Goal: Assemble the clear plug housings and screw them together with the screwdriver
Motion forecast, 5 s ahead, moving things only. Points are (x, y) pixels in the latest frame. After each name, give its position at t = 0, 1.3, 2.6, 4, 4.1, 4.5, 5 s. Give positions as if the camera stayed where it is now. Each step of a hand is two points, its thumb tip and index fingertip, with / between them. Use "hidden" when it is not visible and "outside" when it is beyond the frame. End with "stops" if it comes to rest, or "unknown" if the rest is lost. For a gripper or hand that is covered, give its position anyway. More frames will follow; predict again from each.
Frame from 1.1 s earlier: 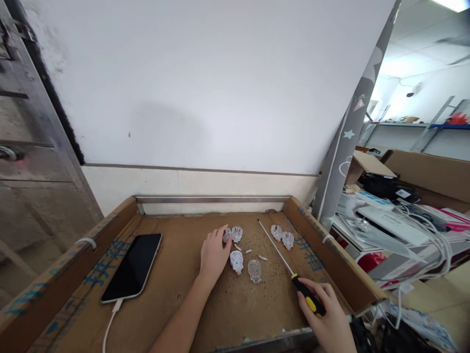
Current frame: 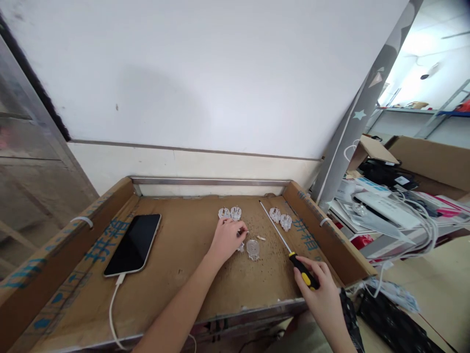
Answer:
black and yellow screwdriver: (292, 255) (292, 254) (293, 254) (319, 224) (318, 224) (316, 220) (315, 216)
left hand: (244, 231)/(246, 234) (244, 232)/(246, 232) (252, 252)/(257, 252) stops
right hand: (297, 270)/(298, 258) (299, 270)/(299, 260) (300, 270)/(301, 259) (361, 178)/(346, 192) (350, 178)/(342, 193) (351, 175)/(341, 192) (338, 168)/(335, 185)

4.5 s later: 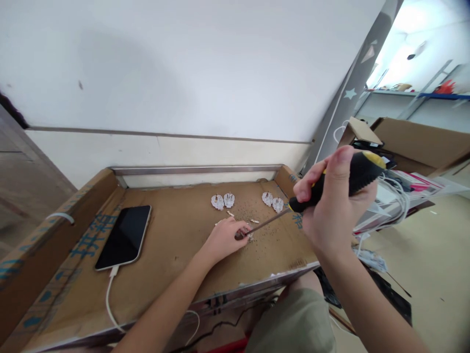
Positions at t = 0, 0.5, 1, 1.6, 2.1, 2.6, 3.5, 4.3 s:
black and yellow screwdriver: (307, 198) (306, 194) (280, 187) (287, 185) (288, 183) (278, 187) (286, 183) (289, 179)
right hand: (343, 149)/(332, 169) (331, 142)/(326, 161) (286, 153)/(288, 139) (289, 146)/(296, 142) (290, 147)/(297, 140) (279, 155)/(285, 151) (294, 147)/(299, 144) (296, 143)/(302, 136)

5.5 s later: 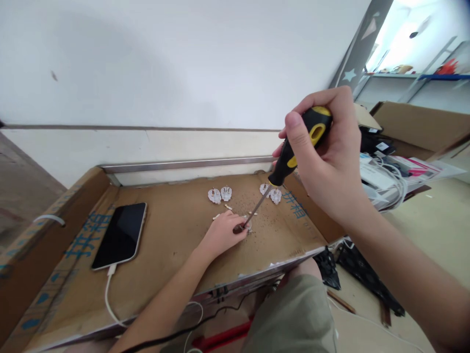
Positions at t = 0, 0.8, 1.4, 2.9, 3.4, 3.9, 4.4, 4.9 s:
black and yellow screwdriver: (283, 167) (286, 168) (270, 173) (266, 170) (268, 173) (270, 171) (271, 170) (275, 171)
right hand: (288, 127)/(296, 122) (295, 124)/(301, 123) (266, 137)/(273, 124) (260, 178)/(263, 137) (261, 173)/(265, 145) (260, 156)/(281, 134) (264, 160)/(273, 132) (280, 165)/(273, 137)

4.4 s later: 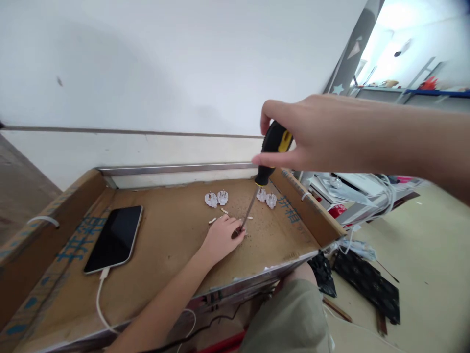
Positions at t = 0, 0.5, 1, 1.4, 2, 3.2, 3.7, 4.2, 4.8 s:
black and yellow screwdriver: (264, 173) (268, 174) (264, 171) (258, 171) (265, 174) (285, 173) (283, 183) (285, 182) (279, 174)
right hand: (258, 163)/(266, 138) (272, 168)/(266, 142) (265, 167)/(265, 144) (262, 167)/(241, 140) (256, 168)/(269, 150) (292, 163)/(296, 148) (292, 176)/(290, 164) (290, 175)/(291, 162) (280, 151)/(287, 142)

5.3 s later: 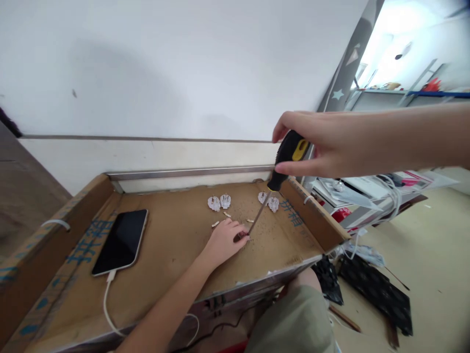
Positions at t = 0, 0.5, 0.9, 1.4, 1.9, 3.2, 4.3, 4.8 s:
black and yellow screwdriver: (278, 178) (265, 185) (265, 187) (267, 184) (266, 184) (289, 190) (273, 218) (273, 218)
right hand: (278, 169)/(277, 146) (275, 167)/(266, 154) (274, 163)/(274, 154) (278, 168)/(263, 148) (270, 159)/(277, 142) (298, 167)/(312, 155) unknown

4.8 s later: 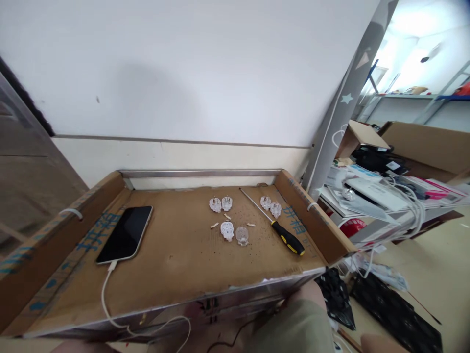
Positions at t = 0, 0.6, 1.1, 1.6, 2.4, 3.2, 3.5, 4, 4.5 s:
clear plug housing cover: (242, 235) (242, 235) (242, 235) (238, 216) (236, 211) (237, 213) stops
small white fuse: (251, 225) (251, 225) (251, 225) (250, 205) (241, 202) hidden hidden hidden hidden

